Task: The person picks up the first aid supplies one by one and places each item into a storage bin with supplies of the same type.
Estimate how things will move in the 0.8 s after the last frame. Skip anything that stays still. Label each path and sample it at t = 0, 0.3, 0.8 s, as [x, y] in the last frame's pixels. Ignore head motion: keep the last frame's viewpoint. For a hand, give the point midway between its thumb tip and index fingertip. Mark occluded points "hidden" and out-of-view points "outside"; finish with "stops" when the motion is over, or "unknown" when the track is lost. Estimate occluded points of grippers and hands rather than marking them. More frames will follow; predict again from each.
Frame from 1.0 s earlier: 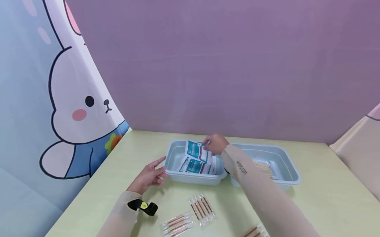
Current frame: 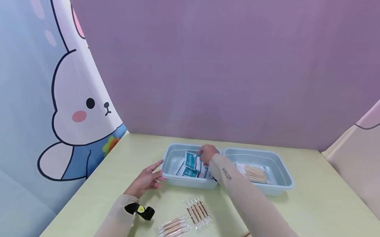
teal and white wipe packet: [194, 161] [194, 161] [190, 172]

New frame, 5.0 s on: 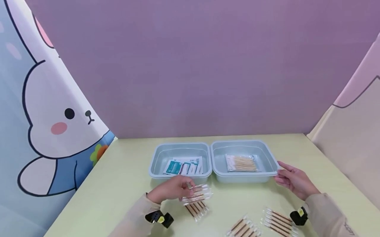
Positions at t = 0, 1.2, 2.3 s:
clear pack of brown cotton swabs: [197, 194] [234, 149] [243, 163]
left hand: [193, 193] [231, 151] unknown

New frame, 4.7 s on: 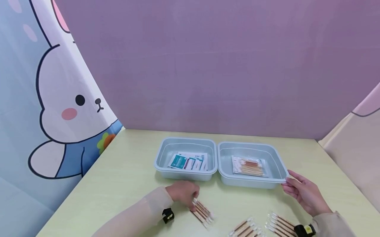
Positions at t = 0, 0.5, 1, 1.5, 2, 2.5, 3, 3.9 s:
clear pack of brown cotton swabs: [202, 212] [202, 213] [203, 199] [216, 201] [231, 185] [238, 157] [238, 152] hidden
left hand: [193, 206] [192, 208] [195, 205] [210, 205] [226, 188] [235, 159] [235, 152] unknown

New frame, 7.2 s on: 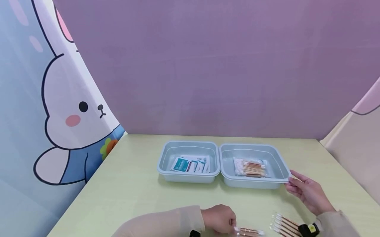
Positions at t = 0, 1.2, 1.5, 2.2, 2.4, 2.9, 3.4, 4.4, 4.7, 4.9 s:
clear pack of brown cotton swabs: hidden [249, 206] [247, 193] [245, 162] [247, 156] [241, 148] [238, 152] [230, 168] stops

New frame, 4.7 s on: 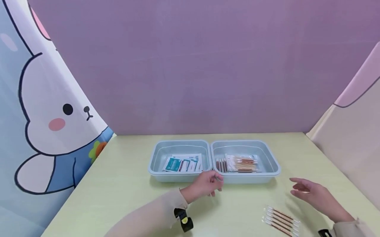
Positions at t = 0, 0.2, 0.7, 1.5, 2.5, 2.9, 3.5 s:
clear pack of brown cotton swabs: [282, 222] [282, 222] [282, 222] [281, 221] [264, 188] [247, 171] [229, 157]
right hand: [291, 185] [291, 193] [288, 210] [280, 219] [267, 190] [249, 168] [229, 153]

